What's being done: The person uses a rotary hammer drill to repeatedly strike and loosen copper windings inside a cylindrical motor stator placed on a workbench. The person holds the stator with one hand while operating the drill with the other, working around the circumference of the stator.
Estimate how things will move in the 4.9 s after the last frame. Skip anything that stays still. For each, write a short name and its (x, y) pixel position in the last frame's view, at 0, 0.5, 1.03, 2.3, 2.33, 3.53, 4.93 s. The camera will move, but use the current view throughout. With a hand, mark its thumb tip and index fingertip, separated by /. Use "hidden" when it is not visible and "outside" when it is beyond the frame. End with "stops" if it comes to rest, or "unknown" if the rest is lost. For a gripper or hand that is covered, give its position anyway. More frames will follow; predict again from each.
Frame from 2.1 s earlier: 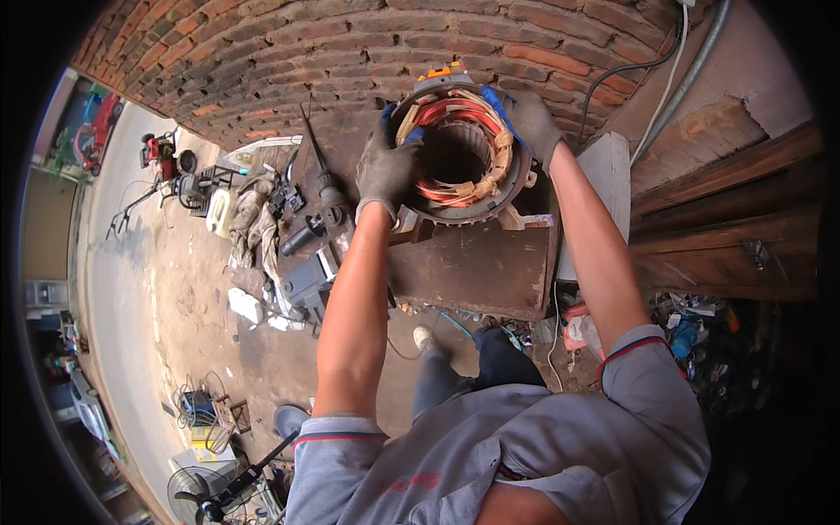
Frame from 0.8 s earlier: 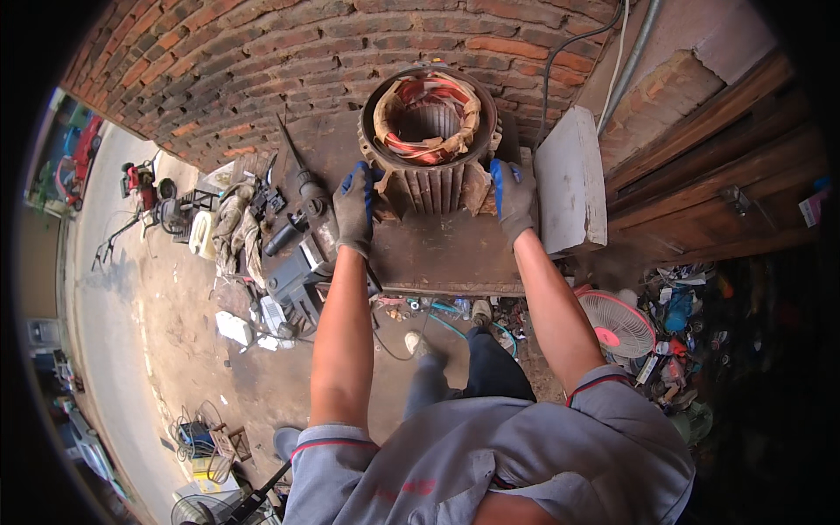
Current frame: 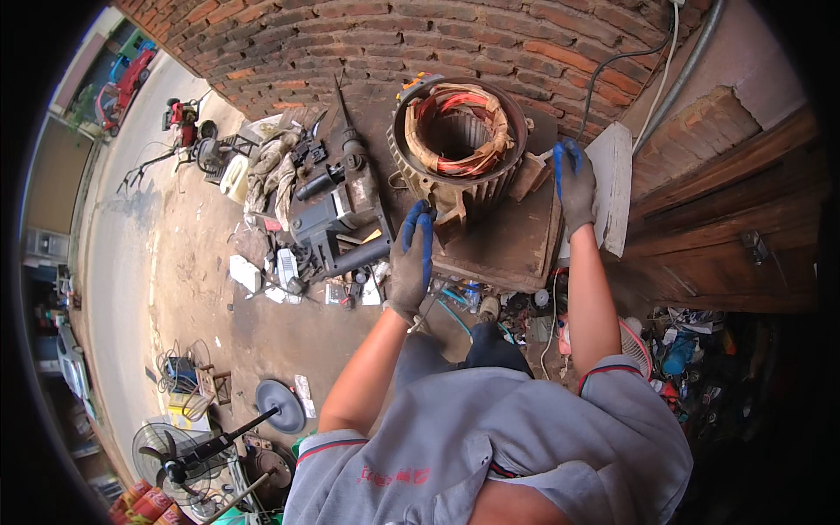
rotary hammer drill with chisel bit: (354, 210) (371, 204) (384, 253) (501, 464) (504, 464) (495, 439) (436, 410)
left hand: (426, 223)/(422, 203) (343, 275)/(351, 266) (341, 167)/(357, 172) (516, 430)/(514, 445) (513, 430)/(523, 444) (493, 191)/(484, 232) (495, 232)/(492, 214)
right hand: (558, 148)/(565, 141) (402, 264)/(392, 259) (408, 326)/(418, 300) (521, 441)/(532, 436) (521, 439)/(532, 435) (485, 514)/(529, 505) outside

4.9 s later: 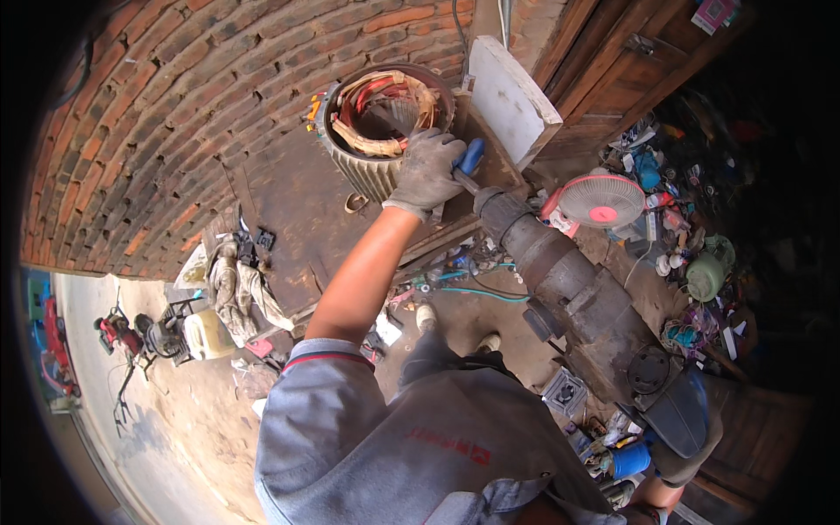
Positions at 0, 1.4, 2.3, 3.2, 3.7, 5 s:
rotary hammer drill with chisel bit: (581, 304) (583, 293) (576, 296) (565, 294) (562, 289) (592, 305)
left hand: (473, 171)/(460, 159) (420, 147)/(408, 129) (416, 145)/(407, 135) (430, 134)/(408, 132) stops
right hand: (659, 422)/(691, 378) (658, 417)/(689, 367) (655, 405)/(684, 363) (649, 399)/(673, 362) (638, 396)/(670, 356) (674, 418)/(703, 376)

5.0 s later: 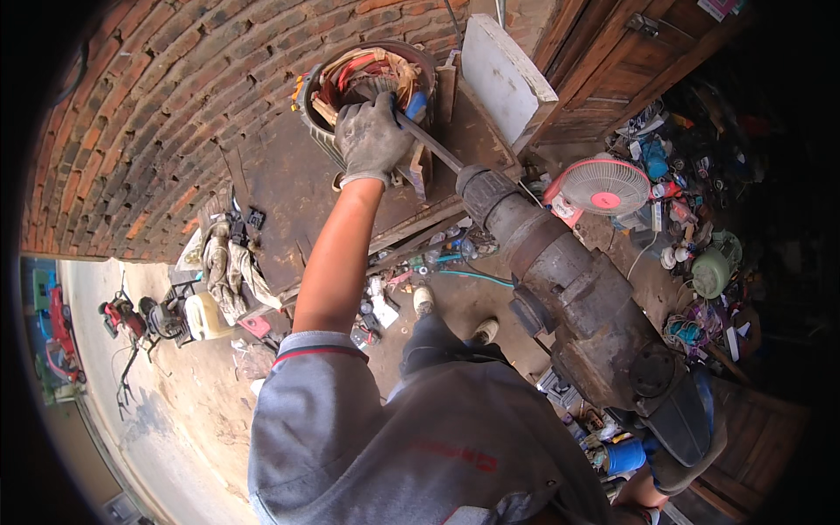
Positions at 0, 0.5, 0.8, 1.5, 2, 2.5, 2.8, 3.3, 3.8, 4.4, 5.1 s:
rotary hammer drill with chisel bit: (580, 291) (609, 253) (613, 233) (621, 197) (621, 181) (615, 179) (608, 178) (604, 169) (601, 169) (652, 222) (595, 243)
left hand: (415, 110)/(390, 103) (427, 97)/(391, 99) (418, 98)/(385, 97) (417, 95)/(387, 98) (412, 98)/(386, 90) (415, 94)/(389, 94) (414, 91)/(384, 90) (413, 89)/(383, 89) (417, 89)/(387, 91) (436, 87)/(403, 93) (420, 101)/(393, 96)
right hand: (664, 423)/(700, 379) (714, 363)/(742, 328) (725, 332)/(735, 298) (762, 278)/(764, 262) (752, 240)/(758, 207) (733, 230)/(736, 199) (729, 226)/(731, 194) (708, 228)/(716, 188) (695, 228)/(699, 186) (752, 318)/(754, 264) (684, 402)/(727, 321)

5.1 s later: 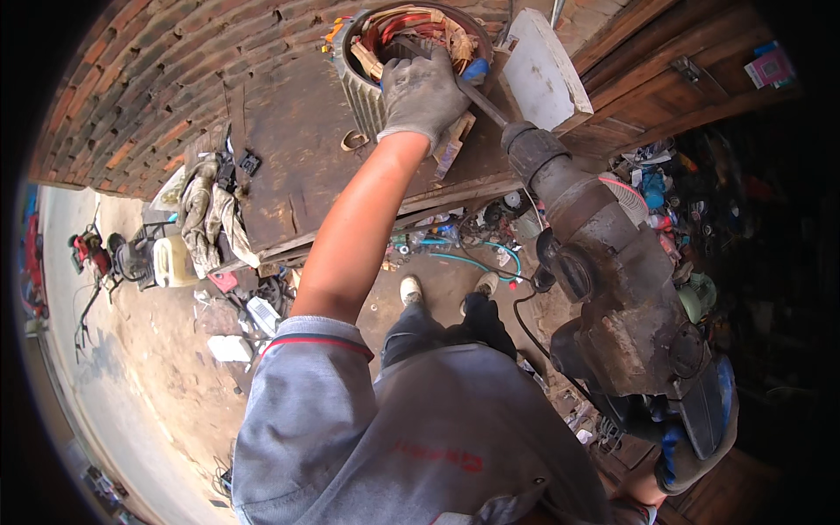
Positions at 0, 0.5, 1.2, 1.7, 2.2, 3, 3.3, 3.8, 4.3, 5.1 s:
rotary hammer drill with chisel bit: (617, 262) (651, 229) (620, 255) (625, 276) (669, 295) (647, 253) (645, 196) (651, 179) (659, 163) (650, 153)
left hand: (467, 75)/(437, 62) (474, 55)/(438, 54) (466, 60)/(435, 62) (467, 85)/(441, 52) (464, 88)/(452, 41) (475, 73)/(430, 48) (459, 58)/(426, 50) (468, 52)/(425, 58) (463, 53)/(428, 57) (461, 54)/(430, 53)
right hand: (677, 427)/(719, 362) (637, 425)/(725, 324) (661, 416)/(725, 355) (687, 425)/(720, 374) (688, 387)/(717, 360) (758, 332)/(766, 311) (765, 267)/(763, 243) (760, 238)/(757, 220) (761, 214)/(757, 205) (755, 203)/(750, 194)

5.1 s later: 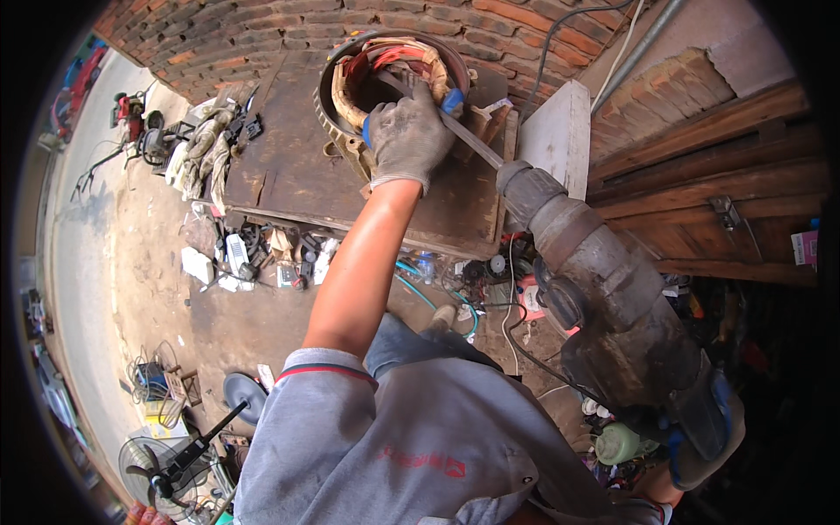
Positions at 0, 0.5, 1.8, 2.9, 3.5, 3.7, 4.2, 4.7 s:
cylindrical motor stator with copper windings: (394, 94) (395, 95) (390, 103) (345, 89) (370, 98) stops
rotary hammer drill with chisel bit: (617, 289) (611, 285) (610, 296) (506, 380) (478, 396) (476, 389) (489, 374) (476, 364)
left hand: (450, 106)/(423, 95) (450, 104)/(422, 93) (418, 168)/(345, 157) (357, 133)/(340, 85) (417, 125)/(397, 108) (413, 123)/(398, 99) (412, 118)/(396, 101) (411, 117)/(397, 107)
right hand: (712, 402)/(714, 387) (698, 403)/(707, 378) (663, 435)/(704, 378) outside outside outside outside outside

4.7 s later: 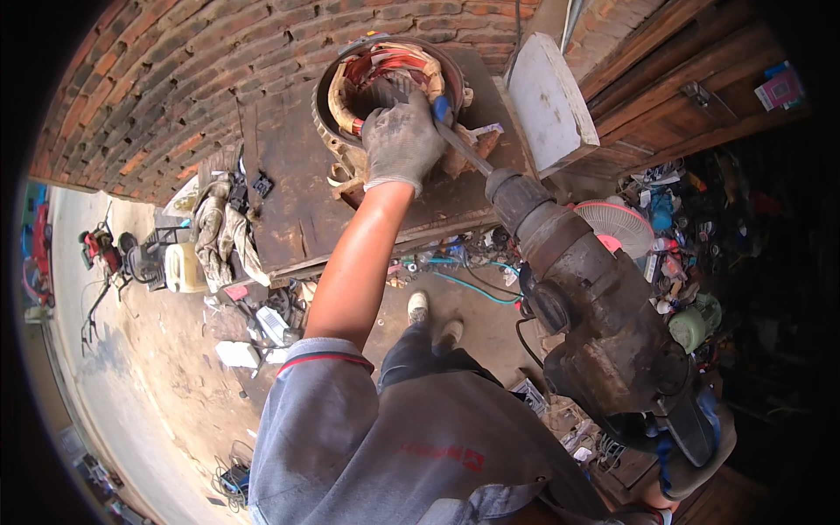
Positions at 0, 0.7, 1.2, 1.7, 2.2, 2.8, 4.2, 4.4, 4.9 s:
rotary hammer drill with chisel bit: (597, 289) (586, 283) (616, 298) (625, 281) (625, 261) (638, 249) (628, 237) (626, 235) (655, 231)
right hand: (681, 427)/(707, 393) (667, 426)/(694, 384) (691, 437)/(720, 395) (701, 419)/(731, 373) (728, 371)/(743, 343) (737, 367)/(759, 325) (729, 351)/(740, 306) (726, 348)/(738, 302) (758, 342)/(779, 296)

